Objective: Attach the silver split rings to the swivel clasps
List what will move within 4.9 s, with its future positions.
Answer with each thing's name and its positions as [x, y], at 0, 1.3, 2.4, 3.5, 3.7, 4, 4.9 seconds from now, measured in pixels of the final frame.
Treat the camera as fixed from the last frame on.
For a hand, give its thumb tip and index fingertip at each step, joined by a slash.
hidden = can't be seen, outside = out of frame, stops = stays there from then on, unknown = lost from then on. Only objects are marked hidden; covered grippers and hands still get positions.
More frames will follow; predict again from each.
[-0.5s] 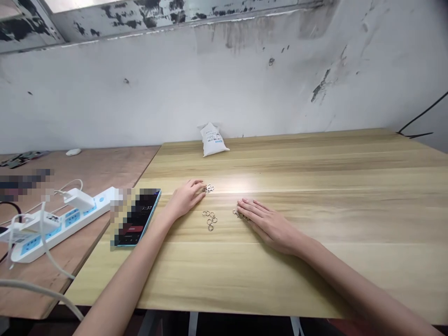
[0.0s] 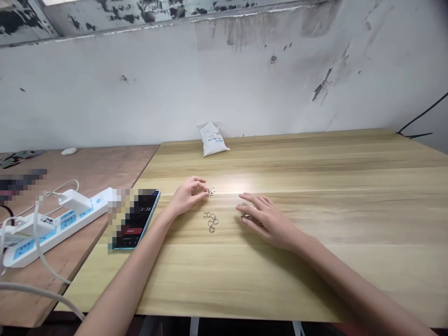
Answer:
silver swivel clasp: [211, 191] [231, 198] [232, 193] hidden hidden hidden hidden
silver swivel clasp: hidden hidden hidden [215, 194] [215, 195] [225, 203] [234, 203]
left hand: [209, 192]/[206, 194] [225, 201]/[230, 205] [221, 195]/[225, 199] [212, 194]/[212, 199] [212, 194]/[212, 200] [220, 200]/[222, 204] [225, 203]/[230, 207]
right hand: [245, 220]/[236, 211] [232, 203]/[227, 215] [238, 195]/[237, 198] [237, 199]/[241, 204] [235, 200]/[239, 206] [233, 202]/[230, 199] [232, 199]/[237, 217]

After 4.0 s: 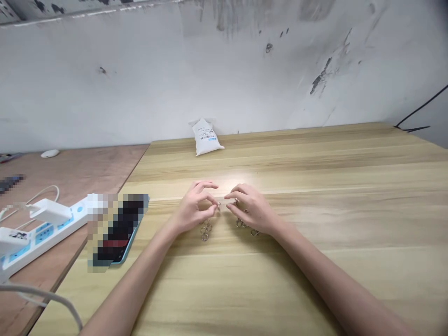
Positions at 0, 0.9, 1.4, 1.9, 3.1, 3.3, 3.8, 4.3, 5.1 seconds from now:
silver swivel clasp: [219, 206] [229, 207] [227, 204] [227, 198] [223, 204] [222, 203] [237, 199] [236, 198] hidden
left hand: [215, 204]/[216, 208] [220, 208]/[225, 211] [218, 204]/[221, 207] [216, 202]/[219, 205] [218, 199]/[221, 202] [216, 199]/[220, 201] [197, 208]/[199, 211] [197, 213]/[202, 208] [200, 205]/[201, 214]
right hand: [229, 205]/[225, 202] [227, 204]/[232, 223] [226, 203]/[229, 220] [236, 195]/[230, 198] [222, 209]/[220, 210] [222, 213]/[221, 217] [243, 194]/[240, 195] [236, 199]/[233, 197] [242, 199]/[242, 207]

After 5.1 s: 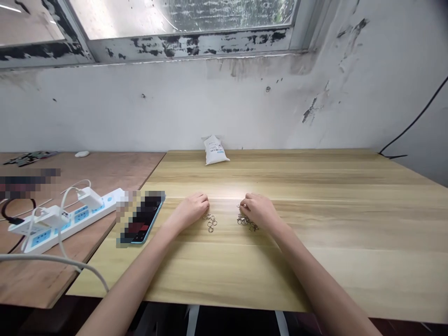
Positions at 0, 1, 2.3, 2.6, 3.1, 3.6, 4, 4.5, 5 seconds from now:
silver swivel clasp: hidden [239, 204] [227, 202] [228, 202] [228, 202] [227, 204] hidden hidden hidden
left hand: [207, 206]/[207, 214] [215, 194]/[215, 195] [224, 204]/[224, 205] [226, 205]/[225, 208] [225, 204]/[225, 207] [226, 205]/[227, 208] [226, 204]/[226, 207] [226, 206]/[224, 201] [225, 207]/[225, 205]
right hand: [243, 204]/[243, 211] [243, 202]/[242, 210] [230, 203]/[230, 206] [231, 202]/[231, 207] [232, 202]/[231, 208] [230, 204]/[226, 207] [228, 208]/[223, 209] stops

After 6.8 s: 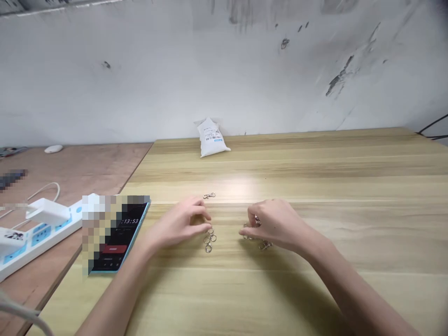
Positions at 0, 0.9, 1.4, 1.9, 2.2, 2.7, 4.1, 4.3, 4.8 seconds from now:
silver swivel clasp: [247, 236] [237, 231] [240, 232] [225, 217] [224, 212] [223, 216] hidden [221, 213] [228, 208]
silver split ring: hidden hidden hidden [213, 215] [219, 211] [220, 213] hidden [219, 213] [224, 202]
left hand: [210, 222]/[210, 224] [210, 228]/[212, 225] [200, 217]/[199, 222] [212, 215]/[211, 219] [220, 215]/[222, 213] [218, 212]/[217, 215] [223, 216]/[223, 213] [218, 212]/[217, 215] [203, 211]/[205, 205]
right hand: [246, 229]/[259, 230] [251, 233]/[248, 235] [252, 234]/[252, 236] [233, 220]/[233, 225] [230, 214]/[229, 218] [230, 217]/[227, 219] [223, 216]/[218, 217] [225, 215]/[222, 219] [229, 208]/[230, 215]

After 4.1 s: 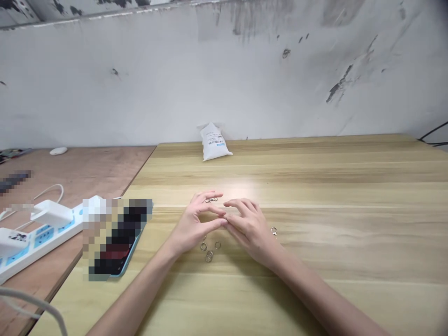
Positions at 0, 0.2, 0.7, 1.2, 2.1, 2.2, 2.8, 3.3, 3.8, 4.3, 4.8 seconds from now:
silver swivel clasp: hidden [224, 217] [230, 212] [228, 199] stops
silver split ring: hidden [221, 216] [228, 205] [234, 195] stops
silver swivel clasp: hidden hidden hidden [253, 237] [227, 221] [227, 217] [229, 221] [230, 217] [228, 221] [226, 221] [226, 205]
silver split ring: hidden hidden hidden [199, 231] [219, 224] [221, 219] [224, 222] [225, 219] [226, 221] [224, 222] [227, 204]
left hand: [226, 220]/[225, 217] [221, 216]/[219, 219] [205, 215]/[207, 208] [200, 232]/[196, 235] [217, 226]/[222, 229] [218, 223]/[224, 224] [221, 221]/[224, 224] [223, 223]/[223, 225] [227, 223]/[227, 225] [225, 227]/[228, 222] [222, 221]/[222, 225]
right hand: [226, 220]/[220, 220] [227, 219]/[224, 223] [232, 211]/[232, 219] [254, 235]/[254, 240] [233, 222]/[235, 225] [233, 217]/[235, 220] [235, 219]/[231, 223] [238, 216]/[235, 220] [230, 223]/[223, 219] [233, 224]/[224, 225] [232, 228]/[233, 240]

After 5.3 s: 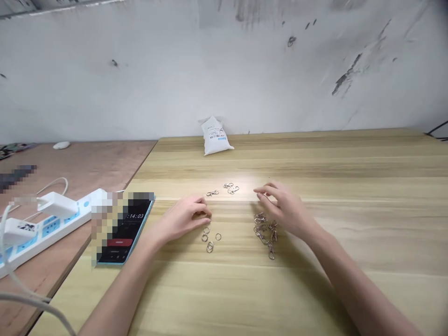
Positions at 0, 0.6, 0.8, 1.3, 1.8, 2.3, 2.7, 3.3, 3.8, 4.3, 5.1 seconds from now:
silver swivel clasp: hidden [257, 231] [253, 232] [248, 229] [236, 221] [235, 211] [232, 210] [232, 211] [233, 212] [231, 215] [230, 219]
silver split ring: hidden hidden hidden [215, 208] [220, 208] [225, 208] [227, 211] [227, 212] [228, 213] [227, 214] [225, 217]
left hand: [210, 218]/[211, 221] [209, 210]/[208, 218] [209, 207]/[208, 213] [214, 209]/[215, 212] [217, 209]/[220, 210] [220, 209]/[221, 210] [223, 211]/[223, 213] [226, 214]/[224, 217] [226, 215]/[225, 218] [225, 214]/[224, 218] [227, 222]/[226, 216]
right hand: [259, 197]/[254, 199] [266, 228]/[268, 235] [265, 231]/[264, 236] [259, 229]/[260, 233] [243, 220]/[240, 223] [241, 211]/[241, 214] [240, 210]/[241, 213] [241, 211]/[242, 217] [241, 211]/[243, 218] [238, 215]/[238, 221] [239, 217]/[235, 221]

